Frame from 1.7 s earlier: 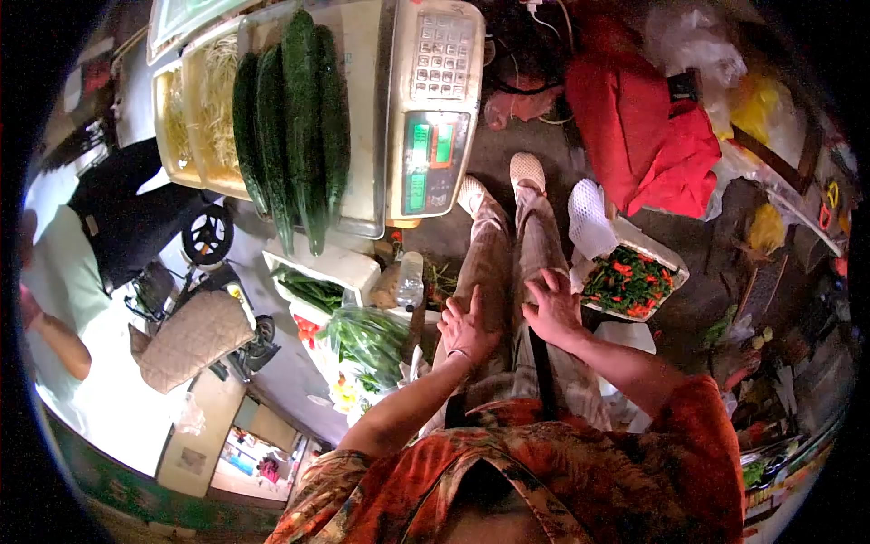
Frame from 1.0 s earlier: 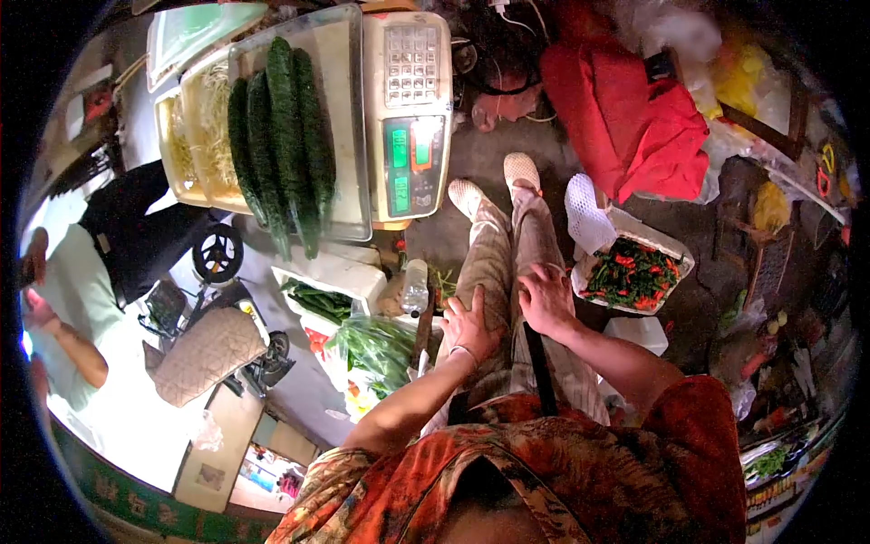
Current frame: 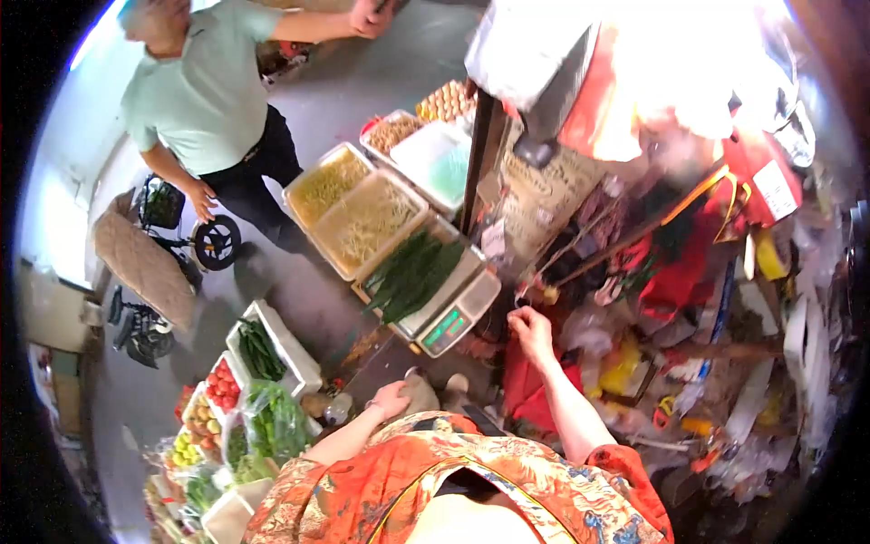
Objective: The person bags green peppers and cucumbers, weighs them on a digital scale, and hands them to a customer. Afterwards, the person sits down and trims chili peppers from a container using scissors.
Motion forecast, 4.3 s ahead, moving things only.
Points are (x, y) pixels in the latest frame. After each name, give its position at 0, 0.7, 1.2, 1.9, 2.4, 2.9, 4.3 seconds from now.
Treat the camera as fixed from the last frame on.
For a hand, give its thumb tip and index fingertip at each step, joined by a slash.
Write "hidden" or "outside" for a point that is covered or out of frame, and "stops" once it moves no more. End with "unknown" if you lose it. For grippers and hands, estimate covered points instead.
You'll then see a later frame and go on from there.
bunch of long green cucumbers: (412, 273) (412, 273) (419, 274) (421, 296) (400, 279) (335, 351) outside
left hand: (407, 397)/(407, 384) (361, 304)/(350, 291) (404, 270)/(384, 257) (410, 280)/(411, 280) (377, 280)/(384, 276) (338, 382)/(335, 355) outside
right hand: (512, 318)/(511, 319) (459, 286)/(460, 295) (433, 275)/(433, 284) (426, 282)/(431, 295) (402, 271)/(421, 276) (335, 350)/(351, 335) outside

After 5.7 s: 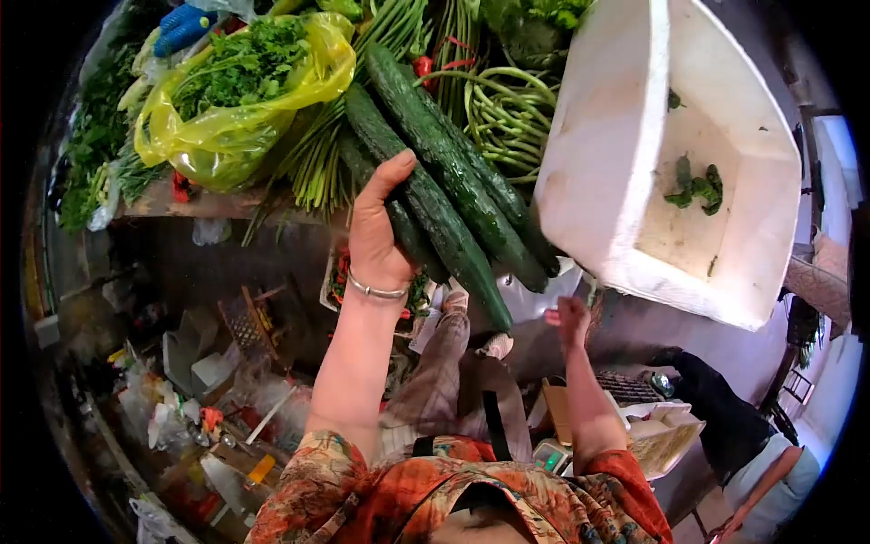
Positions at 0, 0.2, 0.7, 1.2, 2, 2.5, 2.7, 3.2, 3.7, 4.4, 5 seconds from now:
bunch of long green cucumbers: (442, 184) (439, 179) (461, 120) (426, 120) (424, 129) stops
clear plastic bag: (537, 290) (537, 327) (549, 370) (618, 397) (651, 526) outside outside outside (602, 535) (583, 525) (580, 511)
left hand: (404, 156)/(424, 143) (422, 158)/(436, 145) (489, 98)/(438, 79) (412, 105)/(329, 98) (622, 503)/(624, 492) outside outside (581, 522)/(584, 509) (590, 502)/(586, 499) (569, 493)/(563, 488) (569, 489)/(567, 477)
right hand: (563, 298)/(559, 299) (565, 327)/(558, 326) (570, 368)/(564, 369) (631, 413)/(627, 413) (596, 515)/(609, 504) (659, 540)/(695, 499) (642, 530)/(642, 514) (596, 498)/(600, 490) (598, 499)/(614, 483) (564, 492)/(567, 487) (564, 472)/(569, 473)

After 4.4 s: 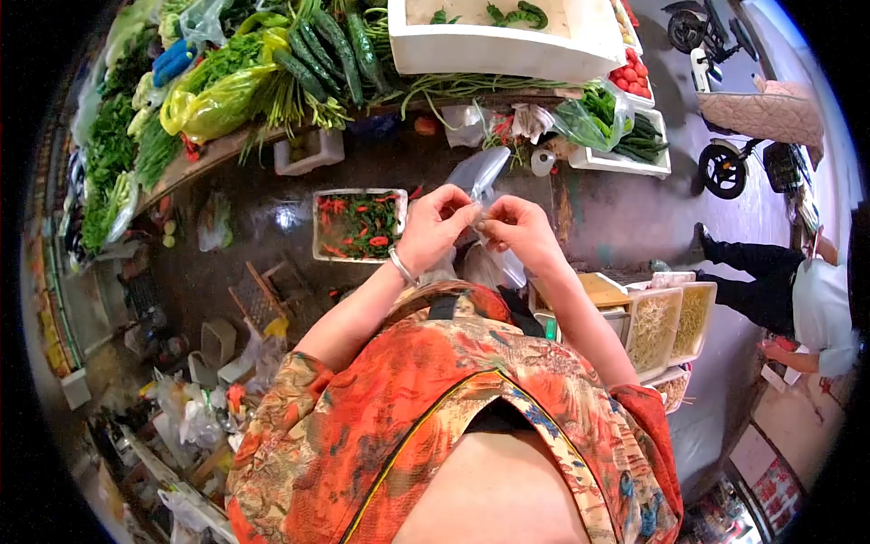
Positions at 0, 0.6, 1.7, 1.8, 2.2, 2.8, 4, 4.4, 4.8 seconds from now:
bunch of long green cucumbers: (326, 54) (326, 54) (326, 54) (326, 54) (322, 46) (346, 104) (316, 54) (326, 56) (328, 56)
clear plastic bag: (483, 211) (483, 213) (343, 210) (344, 209) (289, 183) (300, 170) (319, 225) (308, 236) (300, 205)
left hand: (474, 209)/(470, 211) (478, 214)/(478, 212) (300, 244)/(296, 238) (299, 253)/(294, 250) (251, 207)/(258, 208) (244, 194)/(259, 181) (287, 257)/(292, 263) (293, 253)/(298, 254) (275, 236)/(281, 222)
right hand: (480, 225)/(483, 223) (480, 218)/(487, 220) (375, 160)/(379, 155) (331, 138)/(326, 102) (336, 59)/(351, 16) (320, 176)/(328, 106) (348, 62)/(352, 39) (328, 64)/(337, 54) (311, 86)/(313, 70)

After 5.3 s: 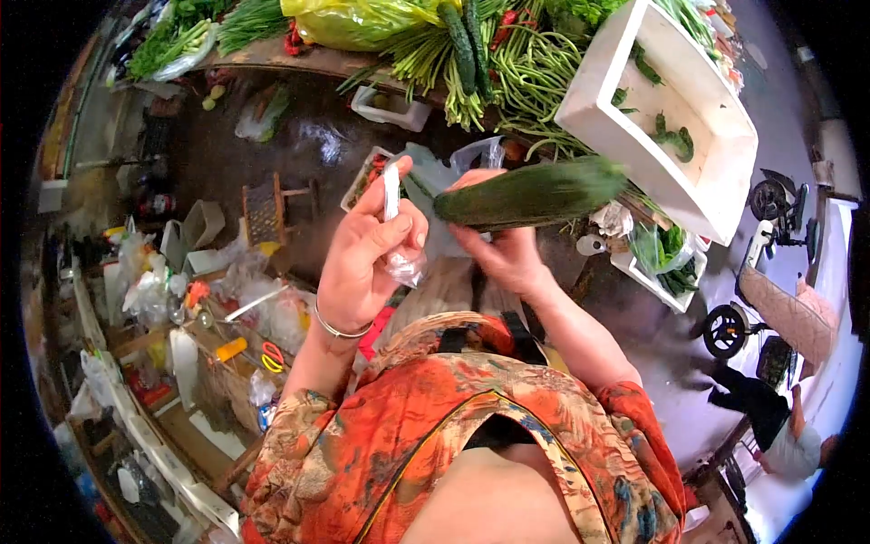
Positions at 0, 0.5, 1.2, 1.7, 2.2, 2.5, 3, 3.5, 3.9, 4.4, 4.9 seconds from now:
bunch of long green cucumbers: (530, 194) (458, 237) (476, 35) (525, 267) (566, 337) (580, 348) (621, 367) (726, 457) (764, 430) (775, 409) (781, 395)
clear plastic bag: (435, 190) (454, 243) (417, 192) (547, 262) (589, 356) (584, 349) (626, 375) (735, 460) (766, 428) (772, 392) (779, 404)
left hand: (400, 215)/(409, 164) (405, 252)/(420, 238) (378, 206)/(389, 196) (506, 264)/(528, 235) (608, 406)/(624, 364) (640, 366)/(637, 344) (648, 333)/(645, 334) (720, 461)/(743, 455) (781, 393)/(784, 391) (763, 396)/(764, 396) (779, 408)/(777, 409)
right hand: (456, 230)/(457, 198) (488, 243)/(484, 223) (468, 53)/(482, 34) (524, 316)/(539, 256) (569, 358)/(571, 319) (565, 353)/(563, 350) (570, 438)/(570, 434) (714, 482)/(721, 480) (749, 464)/(755, 461) (774, 400)/(778, 397) (769, 411)/(778, 404)

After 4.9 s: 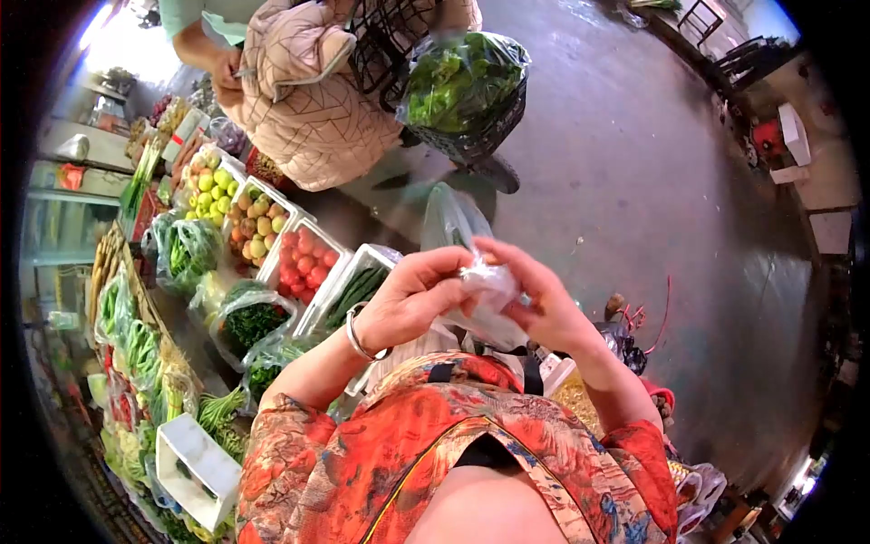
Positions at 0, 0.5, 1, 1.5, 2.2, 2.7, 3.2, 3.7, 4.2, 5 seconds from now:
bunch of long green cucumbers: (455, 224) outside hidden hidden hidden hidden hidden hidden hidden hidden
clear plastic bag: (469, 258) outside outside outside outside outside (418, 9) (426, 13) (423, 19) (412, 40)
left hand: (470, 281)/(482, 279) outside outside outside (432, 2)/outside outside outside/(429, 6) (431, 17)/(432, 14) (421, 9)/(425, 1) (412, 82)/(394, 55)
right hand: (494, 303)/(482, 244) outside outside outside outside outside (453, 3)/(451, 5) (449, 28)/(445, 23) (424, 12)/(416, 13) (435, 47)/(423, 32)

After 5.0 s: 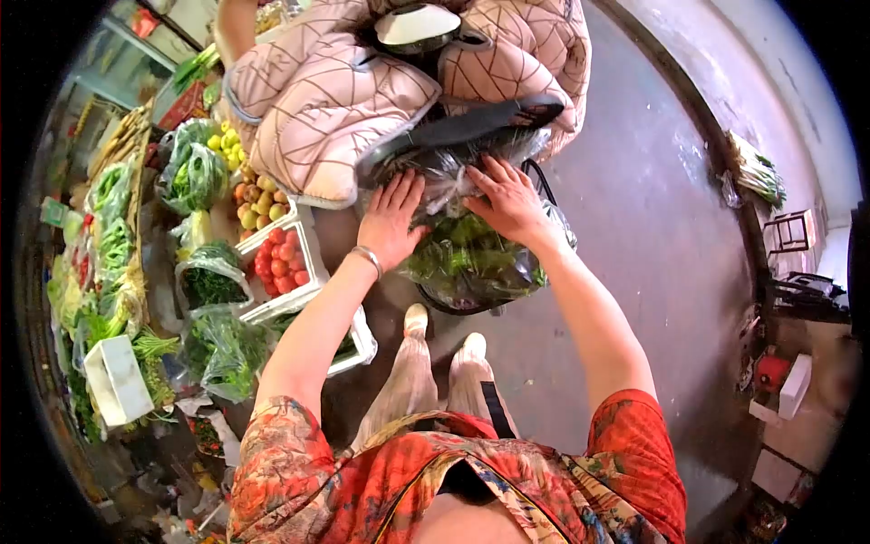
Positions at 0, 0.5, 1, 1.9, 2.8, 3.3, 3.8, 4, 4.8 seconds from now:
clear plastic bag: (451, 170) (453, 187) (453, 187) (453, 187) hidden hidden hidden hidden hidden
black wire scooter basket lid: (462, 129) (439, 152) (465, 213) (407, 232) hidden hidden hidden hidden hidden
left hand: (421, 225)/(420, 178) (410, 343)/(410, 312) (419, 419)/(421, 400) (351, 495)/(346, 484) (351, 496)/(342, 488) (277, 521)/(273, 516) (253, 497)/(259, 495) (239, 503)/(242, 501) (196, 514)/(202, 510)
right hand: (469, 201)/(473, 164) (494, 144)/(506, 102) (528, 239)/(528, 208) (428, 340)/(420, 307) (288, 450)/(287, 440) (245, 484)/(242, 477) (206, 460)/(206, 458) (192, 460)/(194, 458) (113, 415)/(123, 421)

